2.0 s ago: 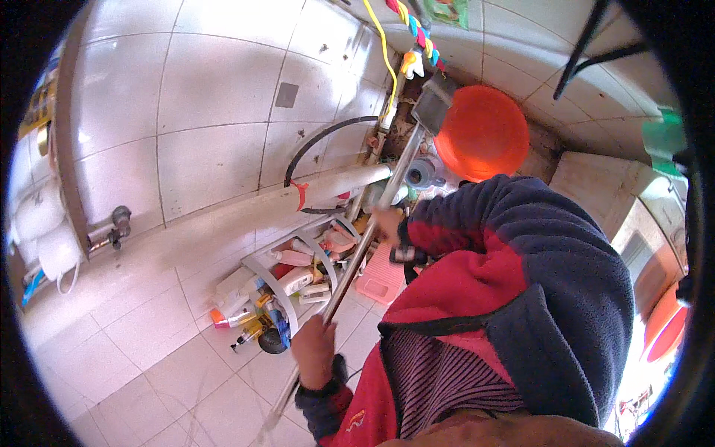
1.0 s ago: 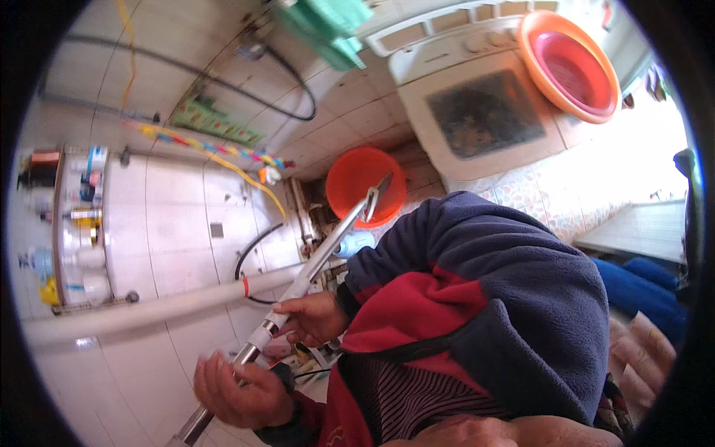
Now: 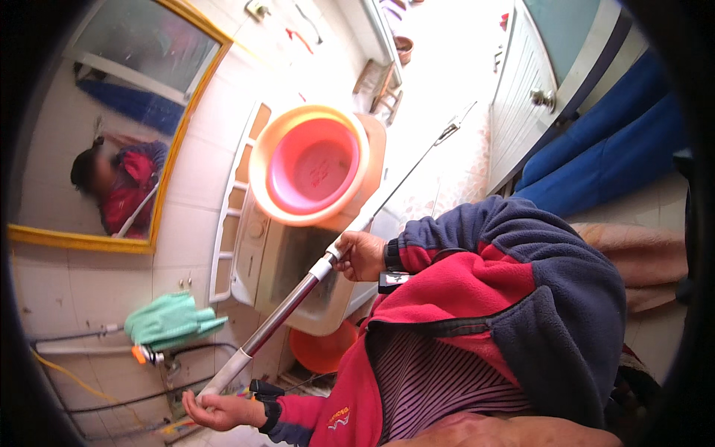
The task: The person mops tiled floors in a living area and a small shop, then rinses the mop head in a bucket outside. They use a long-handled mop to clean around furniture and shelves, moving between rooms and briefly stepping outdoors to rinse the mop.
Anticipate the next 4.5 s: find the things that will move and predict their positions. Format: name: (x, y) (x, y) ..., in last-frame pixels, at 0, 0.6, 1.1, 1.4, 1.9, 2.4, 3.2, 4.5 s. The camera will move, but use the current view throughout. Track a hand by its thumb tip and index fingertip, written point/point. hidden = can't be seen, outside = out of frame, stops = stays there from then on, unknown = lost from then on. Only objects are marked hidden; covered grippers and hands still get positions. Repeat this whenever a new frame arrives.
long-handled flat mop: (360, 223) (426, 37) outside outside outside outside outside outside
left hand: (197, 401)/(185, 391) (298, 52)/(294, 51) outside outside outside outside outside outside
right hand: (336, 244)/(334, 252) (407, 57)/(410, 66) (432, 26)/(433, 30) (431, 8)/(432, 11) outside outside outside outside

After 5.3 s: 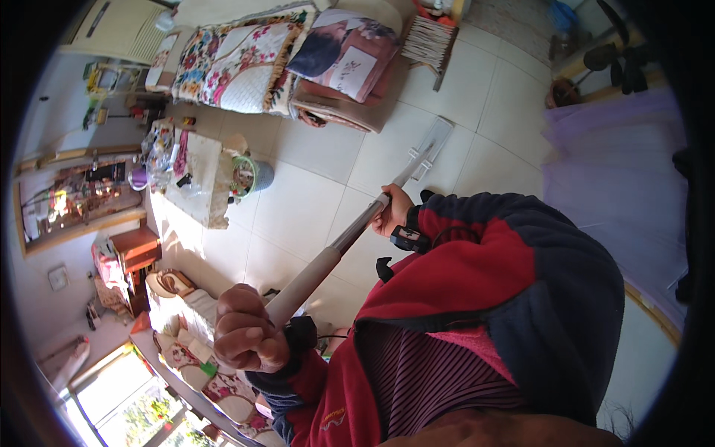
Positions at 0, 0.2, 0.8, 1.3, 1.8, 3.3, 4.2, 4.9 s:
long-handled flat mop: (387, 197) (432, 148) (492, 79) (461, 129) (311, 270) (284, 259) (247, 264) (268, 264)
left hand: (274, 346)/(260, 332) (370, 239)/(369, 230) (452, 125)/(454, 106) (395, 195)/(408, 171) (233, 345)/(236, 332) (223, 332)/(223, 318) (214, 354)/(211, 340) (211, 342)/(211, 326)
right hand: (381, 187)/(378, 200) (417, 145)/(415, 155) (451, 100)/(448, 106) (432, 145)/(434, 157) (288, 279)/(295, 291) (282, 260)/(287, 267) (248, 273)/(254, 285) (264, 268)/(266, 280)

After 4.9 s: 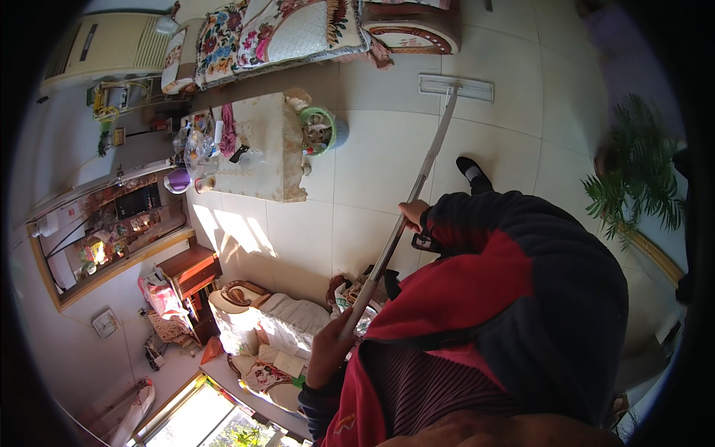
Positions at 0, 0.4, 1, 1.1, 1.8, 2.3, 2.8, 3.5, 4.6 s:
long-handled flat mop: (418, 187) (434, 168) (520, 163) (497, 182) (416, 207) (559, 153) (567, 166) (408, 223) (254, 118)
left hand: (354, 337)/(347, 309) (330, 311)/(326, 278) (426, 244)/(440, 214) (383, 276)/(398, 244) (280, 335)/(278, 313) (506, 213)/(509, 188) (518, 230)/(529, 200) (291, 323)/(294, 306) (202, 216)/(200, 195)
right hand: (396, 209)/(405, 223) (403, 179)/(404, 196) (496, 162)/(490, 178) (464, 182)/(456, 197) (370, 207)/(368, 217) (512, 158)/(507, 162) (530, 168)/(525, 175) (390, 226)/(396, 230) (282, 148)/(283, 148)

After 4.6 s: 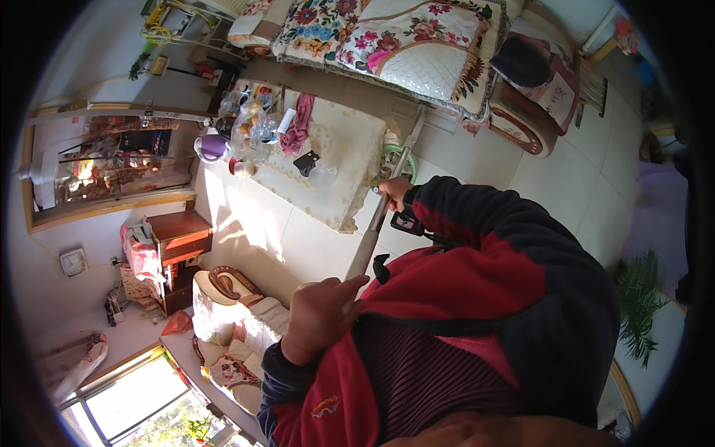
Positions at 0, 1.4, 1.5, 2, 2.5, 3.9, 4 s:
long-handled flat mop: (398, 171) (322, 79) (316, 83) (328, 82) (354, 89) (366, 91) (372, 93)
left hand: (356, 302)/(364, 278) (355, 128)/(352, 118) (346, 134)/(343, 123) (341, 204)/(334, 184) (347, 230)/(343, 217) (371, 274)/(369, 264) (371, 274)/(369, 265)
right hand: (381, 194)/(382, 194) (341, 111)/(342, 117) (341, 116)/(340, 122) (361, 102)/(366, 110) (402, 107)/(408, 113) (413, 109)/(416, 111) (421, 111)/(423, 113)

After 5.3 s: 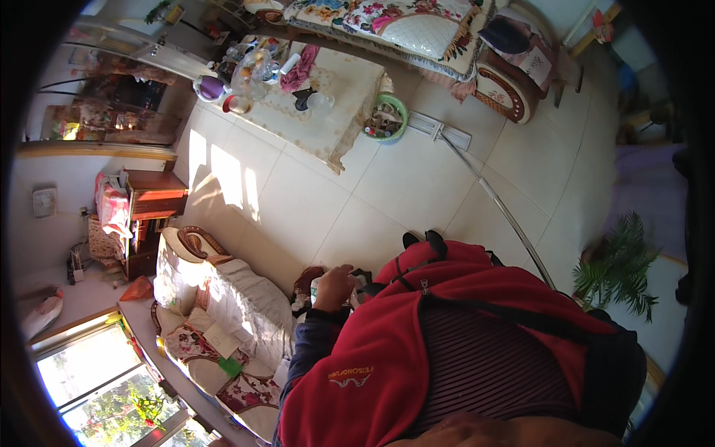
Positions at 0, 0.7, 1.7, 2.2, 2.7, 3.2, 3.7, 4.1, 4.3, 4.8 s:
long-handled flat mop: (487, 188) (476, 191) (365, 237) (393, 189) (456, 159) (351, 176) (301, 180) (411, 195) (456, 239) (406, 254)
left hand: (352, 277)/(350, 268) (448, 292)/(467, 260) (298, 384)/(288, 366) (276, 284)/(264, 278) (361, 193)/(367, 181) (216, 210)/(217, 206) (148, 176)/(156, 171) (290, 161)/(296, 153) (382, 224)/(403, 218) (311, 226)/(338, 225)
right hand: (551, 307)/(559, 315) (477, 198)/(475, 205) (363, 247)/(365, 258) (364, 203)/(368, 211) (436, 166)/(431, 172) (338, 180)/(338, 187) (287, 169)/(284, 177) (408, 175)/(404, 175) (448, 216)/(443, 214) (403, 234)/(393, 235)

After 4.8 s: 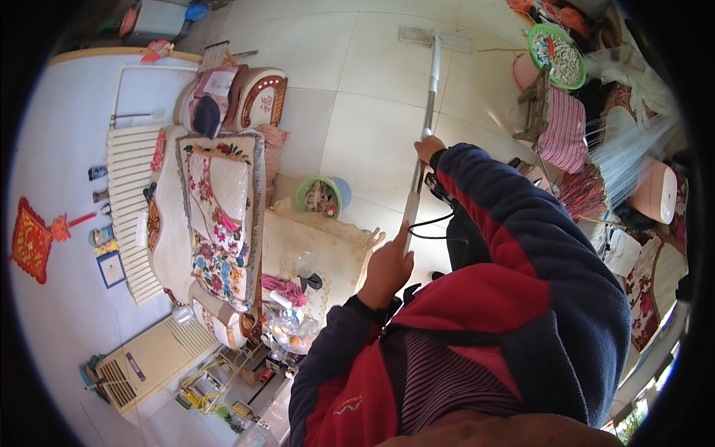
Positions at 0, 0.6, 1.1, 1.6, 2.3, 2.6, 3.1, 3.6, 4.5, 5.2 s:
long-handled flat mop: (427, 132) (402, 328) (463, 261) (502, 153) (442, 299) (425, 358) (418, 366) (411, 318) (413, 379) (408, 411)
left hand: (411, 256)/(403, 222) (358, 446)/(353, 430) (407, 350)/(404, 323) (466, 235)/(463, 203) (413, 411)/(411, 394) outside outside (400, 407)/(391, 397) outside/(416, 443) outside
right hand: (416, 145)/(422, 156) (378, 337)/(383, 346) (443, 226)/(440, 232) (496, 241)/(494, 246) (435, 295)/(438, 292) (421, 350)/(427, 350) (413, 341)/(419, 351) (405, 299)/(410, 301) (421, 361)/(426, 358) (421, 404)/(425, 402)

